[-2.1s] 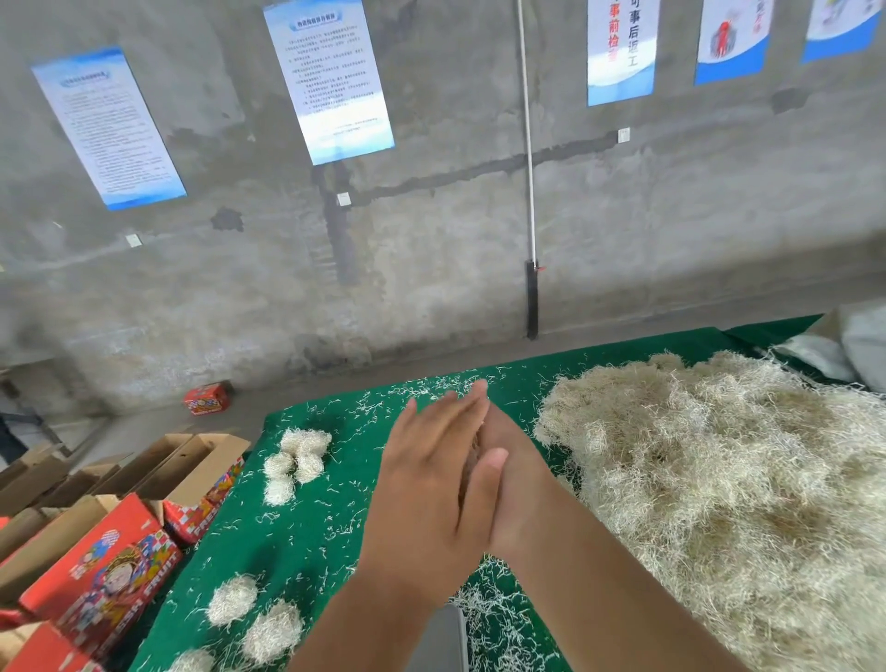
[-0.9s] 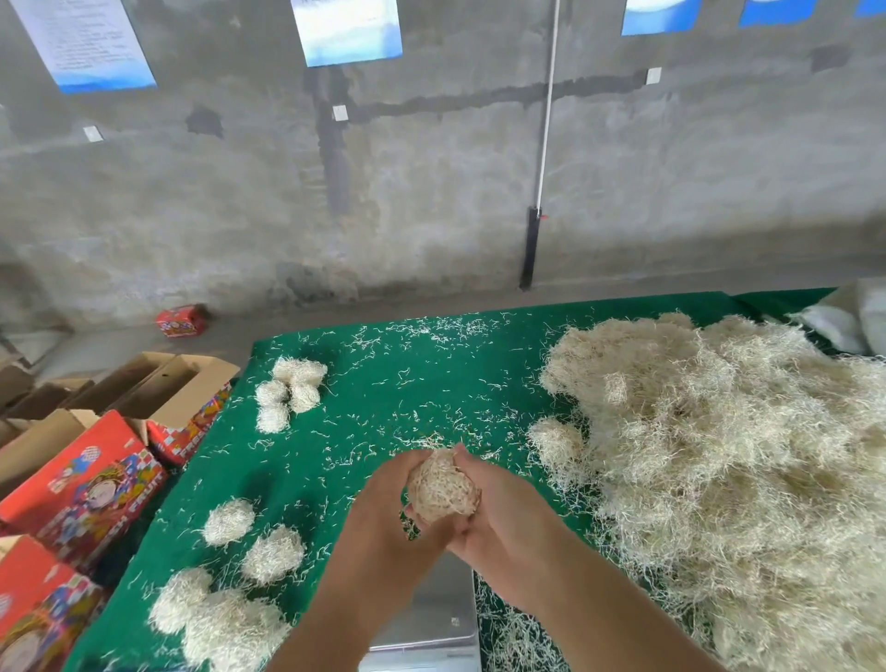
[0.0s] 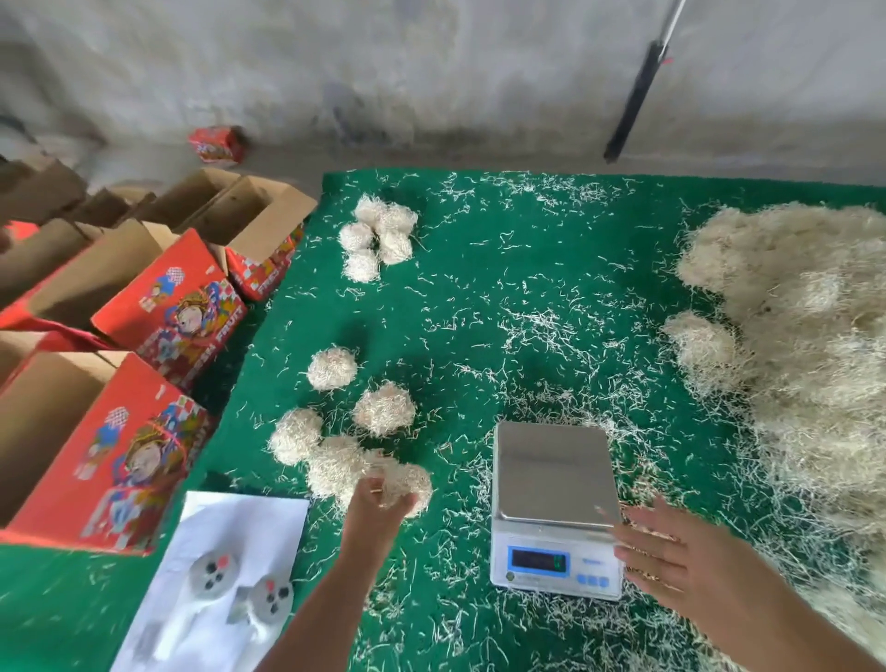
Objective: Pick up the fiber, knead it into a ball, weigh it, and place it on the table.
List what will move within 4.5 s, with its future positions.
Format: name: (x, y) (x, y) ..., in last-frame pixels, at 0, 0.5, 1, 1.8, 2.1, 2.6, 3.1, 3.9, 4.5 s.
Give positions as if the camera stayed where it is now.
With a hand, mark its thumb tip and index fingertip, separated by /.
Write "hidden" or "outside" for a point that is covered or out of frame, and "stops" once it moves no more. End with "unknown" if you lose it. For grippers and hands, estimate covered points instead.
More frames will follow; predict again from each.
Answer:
pale fiber ball: (404, 489) (426, 506) (414, 534) (429, 541) (429, 541) hidden hidden hidden hidden
left hand: (418, 501)/(388, 485) (434, 513)/(410, 493) (418, 538)/(388, 514) (843, 623)/(780, 538) outside outside outside outside outside
right hand: (650, 505)/(625, 516) (653, 513)/(627, 516) (718, 538)/(686, 530) outside outside outside outside outside outside

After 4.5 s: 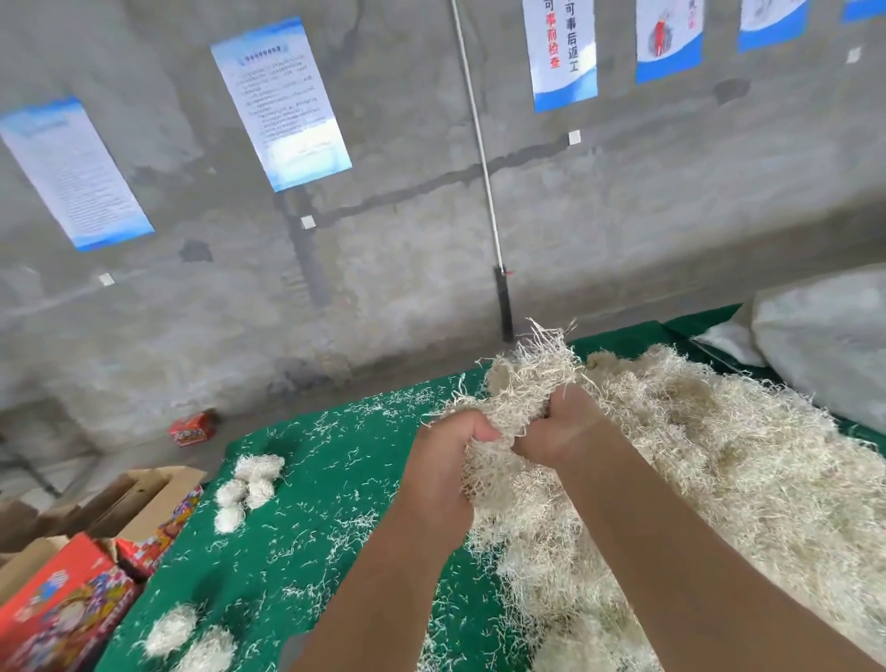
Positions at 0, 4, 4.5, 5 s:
pale fiber ball: (519, 402) (429, 649) (400, 600) (419, 587)
left hand: (503, 445)/(486, 444) outside/(423, 593) (378, 575)/(396, 572) (379, 530)/(403, 531)

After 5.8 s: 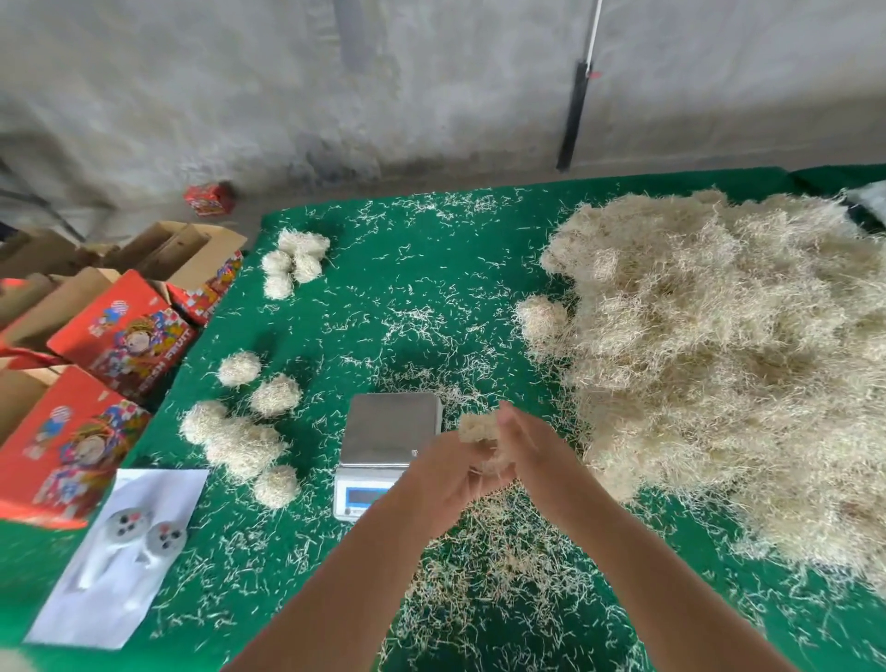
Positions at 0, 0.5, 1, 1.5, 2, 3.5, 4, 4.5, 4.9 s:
pale fiber ball: (482, 436) (384, 408) stops
small tuft of pale fiber: hidden hidden hidden hidden hidden (631, 474) (625, 465) (436, 490) (355, 394)
left hand: (496, 467)/(503, 449) (372, 422)/(374, 390) (354, 444)/(346, 392) (288, 501)/(288, 459) (291, 557)/(291, 508) (631, 446)/(628, 432) (627, 467)/(625, 490) (435, 515)/(441, 489) (343, 395)/(344, 376)
right hand: (498, 416)/(485, 429) (523, 527)/(527, 521) (467, 535)/(460, 548) (431, 563)/(434, 571) (467, 621)/(462, 623) (662, 481)/(637, 513) (649, 411)/(623, 432) (619, 461)/(643, 482) (475, 493)/(504, 481)

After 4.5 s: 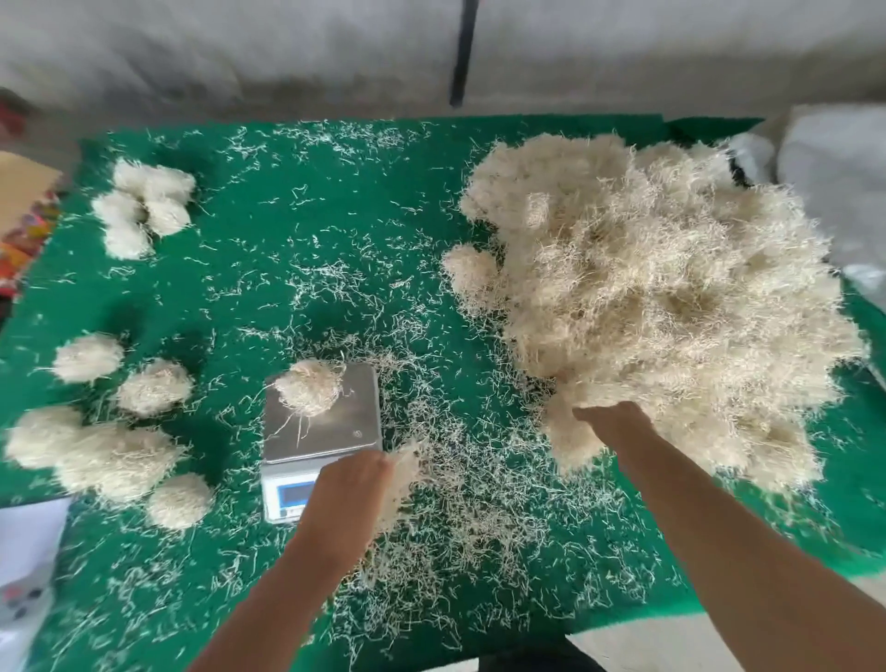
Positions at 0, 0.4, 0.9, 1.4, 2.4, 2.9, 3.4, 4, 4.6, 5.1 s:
pale fiber ball: (309, 388) (309, 388) (309, 388) (309, 388) (309, 388) (345, 443) (339, 422) (412, 371) (420, 387) (403, 426)
small tuft of pale fiber: (397, 478) (278, 381) (283, 413) (285, 415) (285, 415) hidden hidden hidden hidden hidden
left hand: (406, 509)/(408, 478) (264, 386)/(261, 361) (255, 412)/(249, 405) (196, 441)/(205, 432) (302, 404)/(259, 348) (355, 448)/(346, 443) (349, 413)/(361, 389) (377, 418)/(364, 338) (417, 373)/(424, 343) (576, 403)/(560, 379)
right hand: (575, 413)/(597, 430) (440, 472)/(464, 451) (453, 511)/(469, 500) (399, 495)/(409, 484) (464, 527)/(461, 531) (491, 526)/(485, 528) (312, 433)/(318, 378) (411, 338)/(381, 366) (421, 404)/(426, 330) unknown

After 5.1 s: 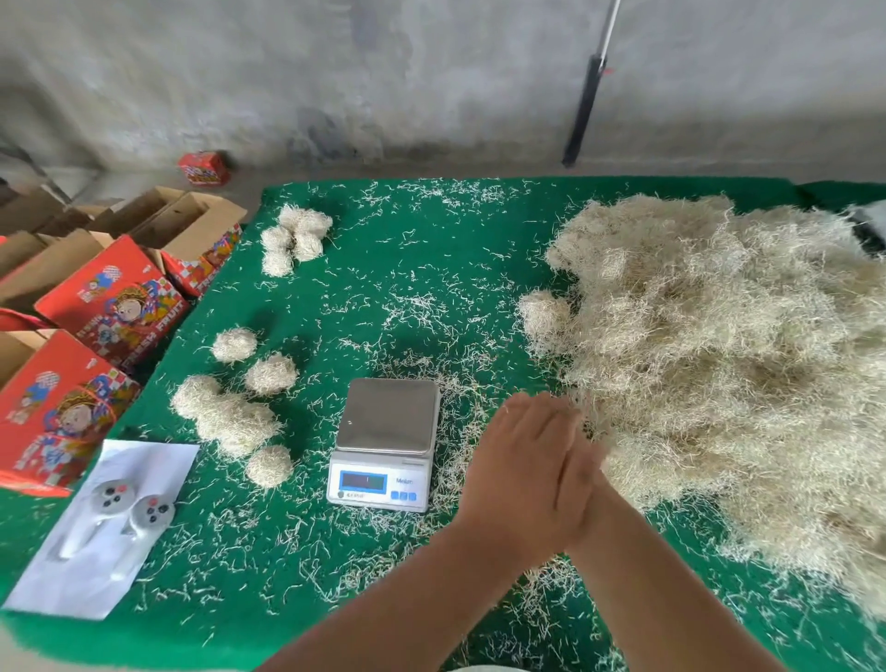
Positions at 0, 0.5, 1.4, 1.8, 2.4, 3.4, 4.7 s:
pale fiber ball: (441, 422) (431, 451) (379, 395) (381, 392) (381, 392) (381, 392) (270, 298)
left hand: (572, 417)/(579, 405) (413, 404)/(435, 403) (381, 416)/(375, 381) (360, 424)/(351, 377) (317, 489)/(305, 457) (405, 431)/(399, 365) (281, 326)/(291, 297)

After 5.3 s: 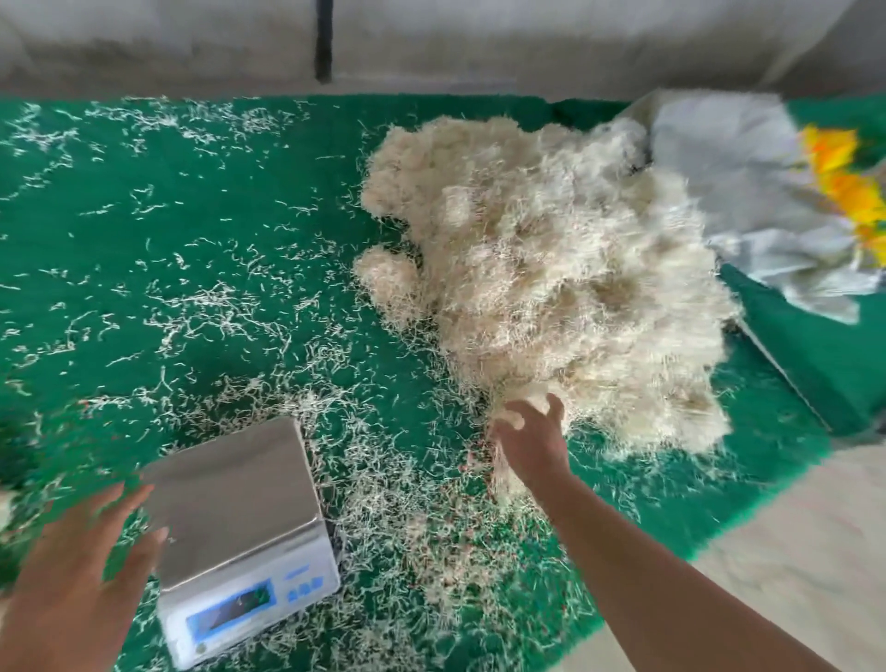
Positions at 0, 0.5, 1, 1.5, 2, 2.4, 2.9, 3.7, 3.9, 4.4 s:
loose clump of pale fiber: (526, 423) (537, 402) (727, 228) (699, 175) (618, 216) (635, 232) (727, 223) (647, 259) (423, 216) (476, 293)
left hand: (144, 536)/(136, 486) (468, 439)/(439, 416) (749, 181)/(621, 152) (704, 203)/outside (696, 264)/(630, 94) (605, 261)/(643, 236) (743, 262)/(783, 223) (666, 310)/(622, 271) (397, 268)/(331, 246) (496, 315)/(435, 209)
right hand: (497, 427)/(494, 412) (539, 400)/(547, 387) (746, 230)/(787, 182) (681, 250)/(683, 204) (617, 246)/(618, 211) (618, 238)/(662, 238) (677, 232)/(742, 222) (679, 226)/(687, 248) (717, 252)/(731, 273) (619, 296)/(650, 201)

